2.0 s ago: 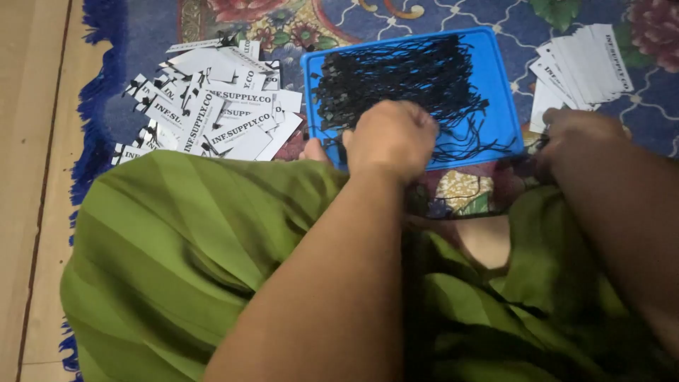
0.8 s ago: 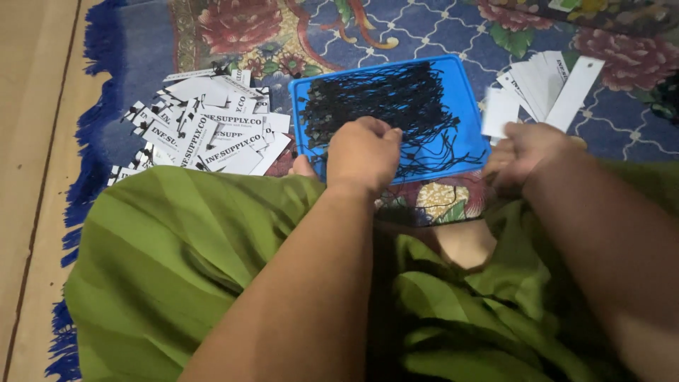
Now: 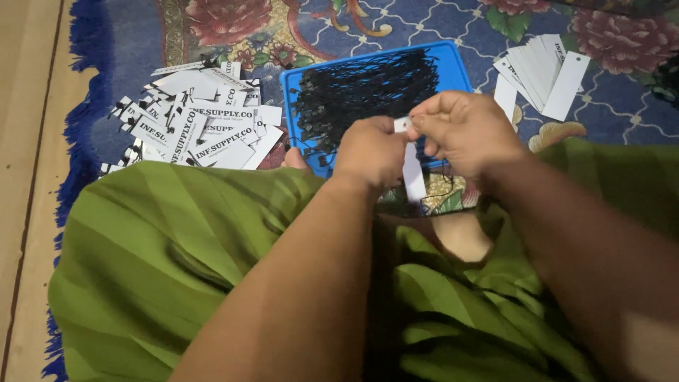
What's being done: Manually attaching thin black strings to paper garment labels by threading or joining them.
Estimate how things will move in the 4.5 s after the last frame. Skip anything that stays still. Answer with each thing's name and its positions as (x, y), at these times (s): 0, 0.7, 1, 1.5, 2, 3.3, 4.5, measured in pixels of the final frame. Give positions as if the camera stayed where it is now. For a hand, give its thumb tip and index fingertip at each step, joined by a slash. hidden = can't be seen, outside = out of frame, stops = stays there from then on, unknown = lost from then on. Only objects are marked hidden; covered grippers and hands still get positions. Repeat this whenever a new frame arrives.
white paper garment label: (411, 159) (409, 152) (418, 153) (416, 158) (408, 142) (412, 156) (411, 126)
thin black string: (415, 126) (416, 118) (411, 123) (413, 116) (420, 118) (410, 120) (424, 109)
left hand: (408, 142)/(409, 142) (401, 129)/(420, 119) (401, 130)/(408, 133) (406, 117)/(406, 114) (399, 113)/(403, 101) (401, 122)/(410, 116) (421, 102)/(415, 111)
right hand: (420, 122)/(414, 116) (426, 121)/(426, 123) (417, 122)/(417, 110) (412, 124)/(416, 124) (453, 146)/(456, 139) (418, 126)/(421, 123) (424, 105)/(430, 106)

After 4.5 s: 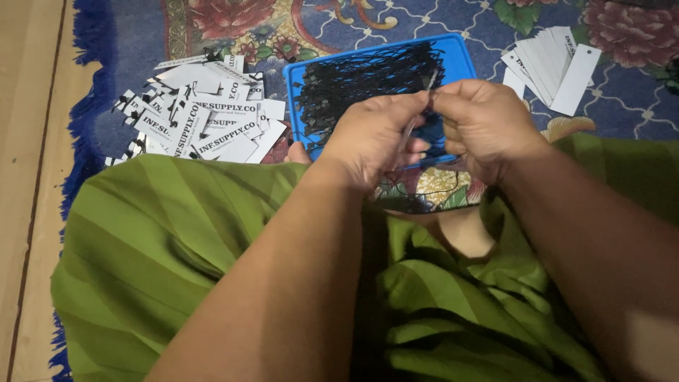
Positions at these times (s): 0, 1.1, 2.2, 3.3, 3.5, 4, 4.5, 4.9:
white paper garment label: (416, 119) (409, 131) (403, 124) (401, 103) (410, 112) (419, 107) (403, 103) (413, 104)
thin black string: (430, 102) (418, 91) (414, 85) (420, 84) (420, 90) (427, 91) (412, 88) (422, 91)
left hand: (426, 94)/(420, 104) (400, 106)/(411, 106) (397, 98)/(401, 92) (428, 105)/(406, 89) (406, 103)/(405, 100) (422, 121)/(414, 108) (410, 119)/(397, 98) (410, 104)/(421, 99)
right hand: (429, 97)/(436, 98) (435, 83)/(436, 102) (435, 93)/(429, 94) (435, 96)/(432, 90) (425, 91)/(438, 102) (435, 103)/(428, 97) (433, 95)/(427, 97) (434, 95)/(431, 101)

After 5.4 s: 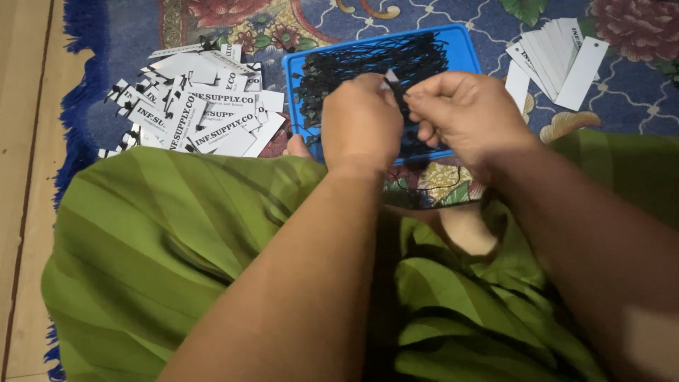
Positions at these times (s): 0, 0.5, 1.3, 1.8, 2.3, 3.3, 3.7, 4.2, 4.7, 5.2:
white paper garment label: (388, 87) (407, 111) (402, 131) (401, 140) (394, 148) (399, 88) (318, 70) (221, 48) stops
thin black string: (400, 93) (411, 101) (411, 88) (406, 101) (394, 100) (397, 52) (302, 56) (194, 60) stops
thin black string: hidden hidden hidden hidden hidden hidden hidden hidden (394, 111) (408, 107)
left hand: (382, 93)/(386, 93) (413, 116)/(412, 108) (404, 84)/(406, 102) (400, 84)/(400, 116) (381, 77)/(387, 117) (384, 130)/(393, 140) (279, 91)/(273, 85) (376, 150)/(382, 149) (374, 115)/(377, 127) (403, 109)/(403, 121)
right hand: (413, 103)/(409, 102) (427, 97)/(421, 94) (428, 91)/(424, 88) (422, 101)/(418, 101) (406, 119)/(400, 113) (414, 108)/(413, 114) (416, 150)/(412, 137) (413, 153)/(412, 149) (409, 110)/(412, 111) (418, 108)/(421, 106)

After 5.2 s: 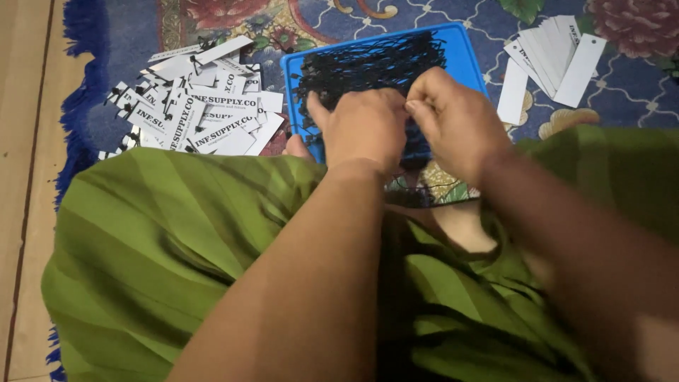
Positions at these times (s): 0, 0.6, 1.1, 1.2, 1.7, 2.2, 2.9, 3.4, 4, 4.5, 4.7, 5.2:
white paper garment label: (512, 91) (512, 91) (512, 91) (512, 91) (503, 92) (426, 66) (395, 131) (401, 134) (414, 142) (398, 149) stops
thin black string: (405, 107) (410, 94) hidden hidden hidden hidden (435, 99) (421, 90) (423, 97) (414, 102) stops
left hand: (400, 109)/(401, 121) (326, 92)/(329, 91) (404, 157)/(401, 158) (409, 149)/(401, 157) (405, 130)/(397, 136) (395, 81)/(392, 101) (400, 120)/(401, 121) (409, 119)/(411, 119) (411, 104)/(420, 112) (401, 91)/(419, 110) (407, 94)/(418, 109) (436, 96)/(430, 115)
right hand: (415, 108)/(419, 106) (457, 90)/(460, 101) (526, 111)/(528, 115) (512, 173)/(518, 138) (524, 109)/(533, 120) (467, 85)/(461, 86) (439, 90)/(437, 86) (435, 90)/(430, 92) (433, 95)/(427, 87) (421, 104)/(422, 102) (424, 97)/(422, 103) (422, 95)/(440, 102)

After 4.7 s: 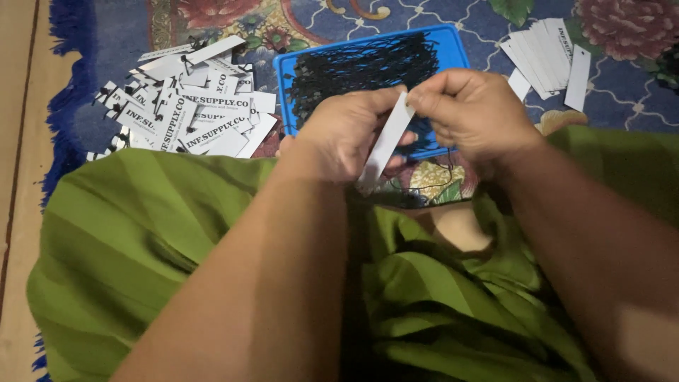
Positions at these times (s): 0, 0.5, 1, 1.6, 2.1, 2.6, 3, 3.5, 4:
white paper garment label: (388, 141) (396, 146) (366, 113) (388, 129) (389, 130) (390, 132) (394, 130) stops
thin black string: (408, 101) (408, 106) (408, 111) (407, 92) (404, 97) (402, 102) (405, 94) (408, 84) (408, 80)
left hand: (402, 93)/(413, 108) (431, 94)/(424, 115) (368, 69)/(378, 74) (397, 87)/(408, 98) (409, 75)/(410, 99) (386, 97)/(391, 105) (410, 80)/(409, 99) (398, 90)/(408, 92) (395, 87)/(403, 88)
right hand: (419, 96)/(416, 102) (416, 94)/(434, 101) (453, 148)/(467, 154) (408, 93)/(413, 103) (406, 98)/(415, 98) (407, 106)/(412, 103) (407, 99)/(408, 95) (420, 92)/(417, 94) (421, 86)/(423, 88)

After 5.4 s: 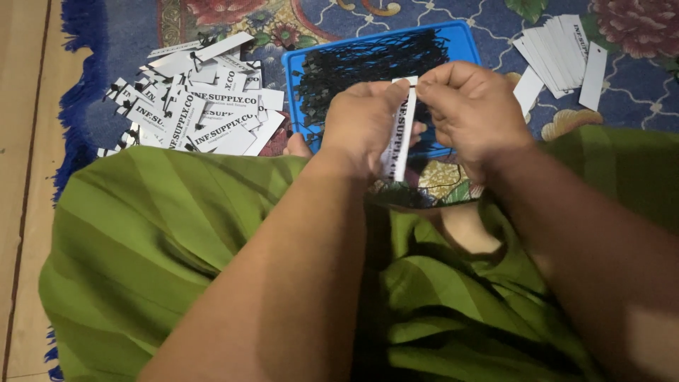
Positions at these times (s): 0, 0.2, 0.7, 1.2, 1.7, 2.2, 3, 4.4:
white paper garment label: (399, 128) (406, 130) (402, 124) (403, 123) (418, 128) (401, 122) (395, 125) (399, 144)
left hand: (400, 83)/(404, 93) (401, 76)/(413, 104) (393, 79)/(408, 89) (398, 89)/(407, 91) (409, 77)/(427, 102) (394, 89)/(408, 92) (392, 76)/(411, 91) (396, 88)/(400, 106)
right hand: (423, 87)/(422, 93) (418, 92)/(417, 93) (424, 87)/(422, 86) (424, 82)/(425, 88) (420, 94)/(415, 90) (429, 87)/(426, 88) (416, 95)/(411, 93) (412, 100)/(405, 89)

